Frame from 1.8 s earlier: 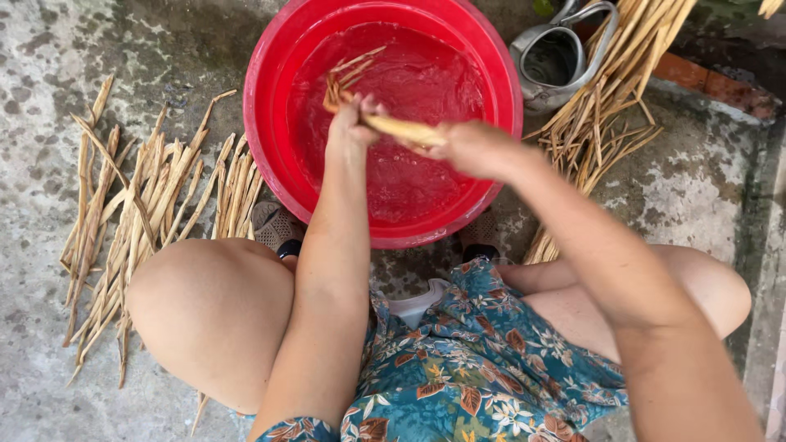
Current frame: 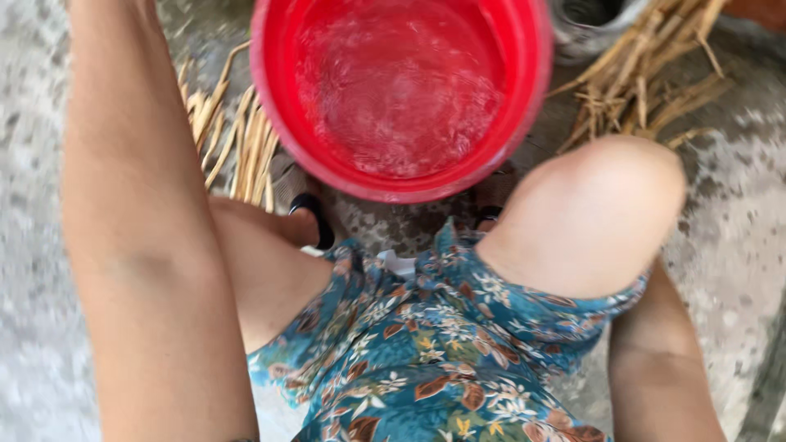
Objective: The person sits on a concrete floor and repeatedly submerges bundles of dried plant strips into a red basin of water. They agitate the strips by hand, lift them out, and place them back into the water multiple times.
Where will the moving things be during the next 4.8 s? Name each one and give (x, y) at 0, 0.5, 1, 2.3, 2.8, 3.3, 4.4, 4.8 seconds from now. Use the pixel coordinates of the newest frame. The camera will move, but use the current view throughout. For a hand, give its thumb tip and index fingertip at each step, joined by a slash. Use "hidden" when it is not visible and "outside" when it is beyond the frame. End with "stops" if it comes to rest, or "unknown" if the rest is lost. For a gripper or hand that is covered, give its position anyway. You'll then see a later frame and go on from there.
bundle of long dried plant strips: (254, 153) (254, 153) (254, 153) (263, 11) (371, 40) (356, 51) (359, 79) (377, 84)
right hand: (613, 189)/(630, 180) (622, 55)/(620, 22) (608, 59)/(590, 34) (573, 35)/outside (571, 64)/(565, 32) (486, 51)/(494, 34) (404, 140)/(400, 156) (415, 150)/(416, 152)

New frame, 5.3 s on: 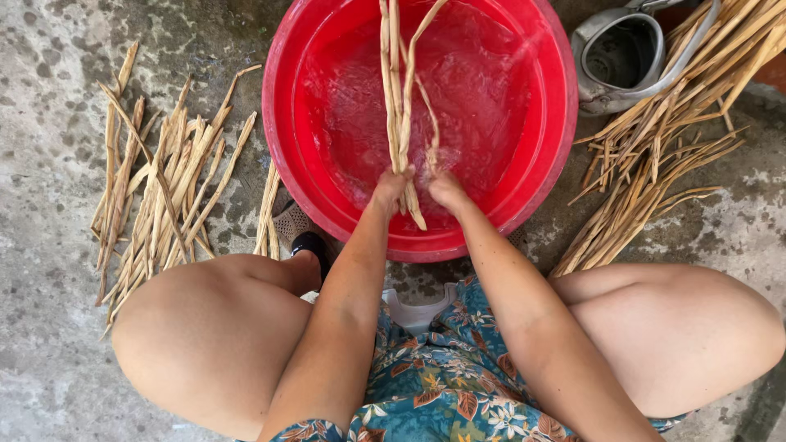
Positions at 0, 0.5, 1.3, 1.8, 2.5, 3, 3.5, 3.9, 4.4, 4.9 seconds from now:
bundle of long dried plant strips: (400, 104) (407, 100) (439, 95) (436, 88) (485, 90) (435, 94) outside (484, 77) (440, 4) (495, 51)
left hand: (414, 159)/(408, 160) (395, 147)/(394, 154) (475, 194)/(458, 179) (393, 136)/(387, 124) (453, 117)/(432, 104) (444, 180)/(426, 197) (408, 54)/(396, 76) (506, 124)/(496, 131) (448, 40)/(439, 39) (479, 83)/(468, 103)
right hand: (433, 184)/(431, 186) (458, 162)/(454, 154) (424, 133)/(428, 139) (524, 39)/(480, 62) (536, 52)/(514, 50) (421, 74)/(415, 72) (517, 41)/(462, 61) (474, 46)/(462, 44) outside/(440, 10) (550, 35)/(523, 37)

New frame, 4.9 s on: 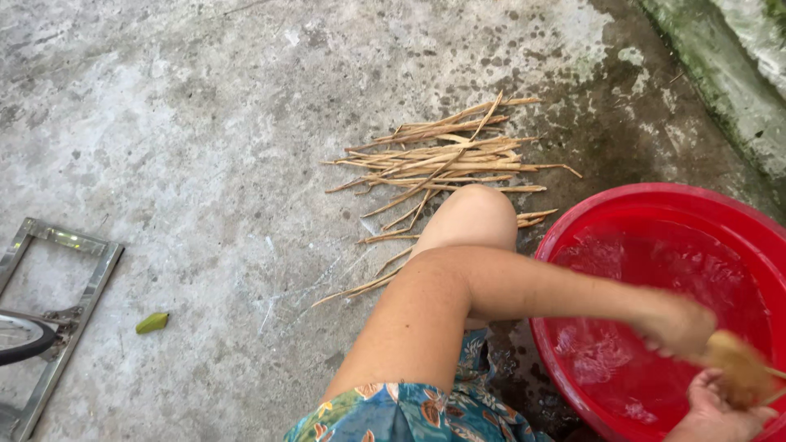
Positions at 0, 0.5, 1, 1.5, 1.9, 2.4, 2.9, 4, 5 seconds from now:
bundle of long dried plant strips: (734, 362) (713, 362) (773, 287) (698, 388) (765, 309) (711, 388) (652, 311) (624, 347) (635, 236)
left hand: (706, 360)/(677, 359) (659, 407)/(649, 402) (726, 308)/(701, 313) (648, 407)/(626, 393) (729, 313)/(709, 309) (665, 378)/(645, 376) (604, 339)/(581, 342) (572, 323)/(551, 323) (559, 238)/(555, 221)
right hand: outside/(760, 386) (717, 335)/(708, 323) outside/(732, 317) (725, 374)/(708, 364) (781, 343)/(732, 308) (758, 380)/(769, 367) (654, 296)/(647, 289) (733, 413)/(704, 377) (611, 331)/(611, 344)

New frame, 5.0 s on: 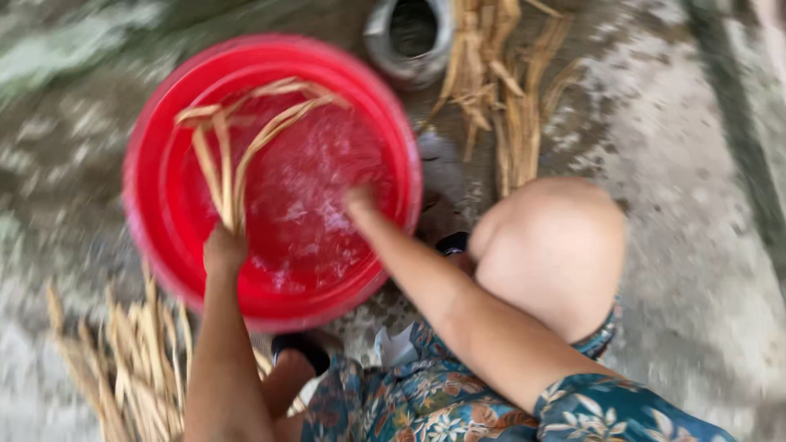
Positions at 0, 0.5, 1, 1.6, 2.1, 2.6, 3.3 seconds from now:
bundle of long dried plant strips: (231, 153) (249, 165) (244, 167) (261, 150) (274, 199) (292, 166) (270, 196)
left hand: (247, 224)/(229, 228) (308, 247)/(312, 258) (327, 212)/(329, 208) (268, 222)/(269, 231) (285, 224)/(295, 229) (229, 215)/(250, 207) (327, 214)/(324, 223)
right hand: (331, 178)/(345, 170) (318, 185)/(337, 178) (271, 220)/(289, 199) (319, 199)/(317, 187) (304, 282)/(303, 277) (357, 170)/(364, 164) (339, 201)/(332, 203)

